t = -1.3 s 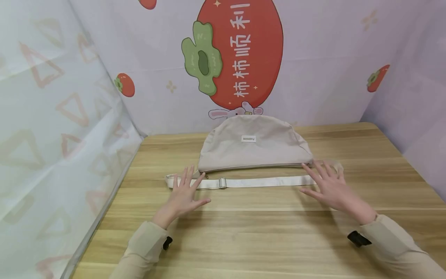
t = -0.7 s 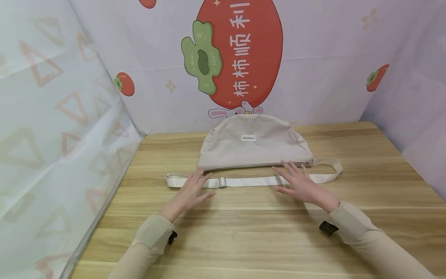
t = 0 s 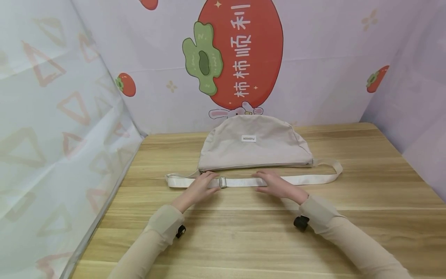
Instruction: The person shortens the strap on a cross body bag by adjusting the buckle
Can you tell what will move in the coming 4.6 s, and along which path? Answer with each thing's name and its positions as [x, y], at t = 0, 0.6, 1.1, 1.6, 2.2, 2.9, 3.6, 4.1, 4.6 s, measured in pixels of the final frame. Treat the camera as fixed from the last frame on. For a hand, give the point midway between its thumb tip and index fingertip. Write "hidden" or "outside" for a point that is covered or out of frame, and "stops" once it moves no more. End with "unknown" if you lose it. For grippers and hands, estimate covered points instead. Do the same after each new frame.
cream bag strap with metal buckle: [225, 183] [225, 183] [226, 183] [227, 184] [231, 180] [230, 177] [232, 180] [234, 181] [236, 181]
left hand: [220, 182] [223, 182] [224, 185] [227, 185] [231, 181] [230, 179] [231, 181] [234, 183] [236, 183]
right hand: [254, 183] [245, 181] [245, 182] [244, 185] [239, 185] [242, 182] [247, 188] stops

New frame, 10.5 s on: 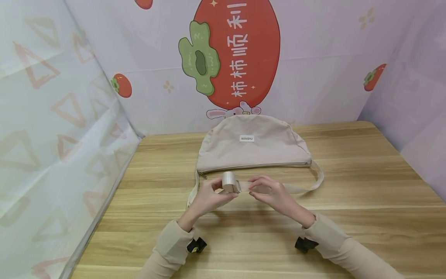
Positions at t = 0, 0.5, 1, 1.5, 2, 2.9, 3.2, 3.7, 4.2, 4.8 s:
cream bag strap with metal buckle: [229, 181] [230, 180] [232, 178] [234, 178] [236, 179] [244, 180] [244, 179] [249, 180] [253, 184] [255, 186]
left hand: [236, 190] [237, 191] [240, 191] [240, 190] [241, 191] [241, 193] [238, 193] [229, 192] [215, 197] [202, 199]
right hand: [251, 193] [251, 194] [247, 194] [245, 192] [245, 187] [249, 184] [250, 183] [254, 181] [258, 181] [258, 183]

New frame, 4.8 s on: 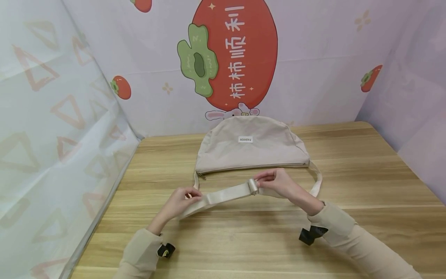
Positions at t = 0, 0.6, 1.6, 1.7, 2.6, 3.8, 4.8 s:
cream bag strap with metal buckle: [253, 187] [256, 188] [250, 186] [250, 185] [248, 183] [247, 183] [240, 178]
left hand: [201, 199] [194, 200] [217, 191] [222, 190] [244, 185] [248, 186] [241, 180]

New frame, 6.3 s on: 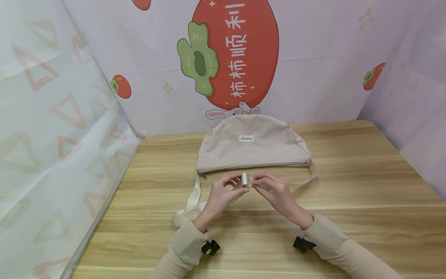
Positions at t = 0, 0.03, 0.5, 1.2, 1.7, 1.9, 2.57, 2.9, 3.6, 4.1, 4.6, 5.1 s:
cream bag strap with metal buckle: [246, 180] [246, 180] [246, 181] [242, 180] [239, 180] [241, 180] [247, 175] [249, 174] [248, 174] [248, 173] [251, 172] [255, 170]
left hand: [247, 183] [247, 183] [248, 184] [245, 184] [241, 185] [242, 184] [251, 182] [254, 182] [252, 180] [251, 180] [256, 180] [260, 176]
right hand: [253, 187] [253, 187] [254, 189] [256, 187] [258, 184] [257, 185] [256, 184] [258, 183] [264, 182] stops

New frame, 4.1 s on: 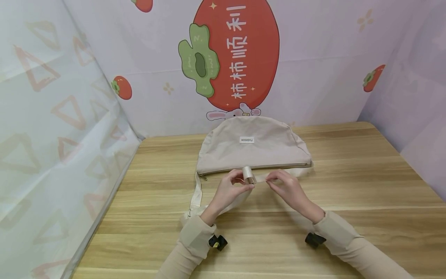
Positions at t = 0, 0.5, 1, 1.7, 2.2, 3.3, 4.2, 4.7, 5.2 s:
cream bag strap with metal buckle: [249, 174] [252, 174] [256, 171] [255, 169] [254, 168] [259, 164] [260, 163] [265, 164] [269, 166]
left hand: [252, 181] [257, 181] [261, 177] [260, 176] [260, 176] [267, 173] [269, 176] [265, 179] [258, 186]
right hand: [268, 183] [268, 182] [267, 181] [272, 178] [277, 177] stops

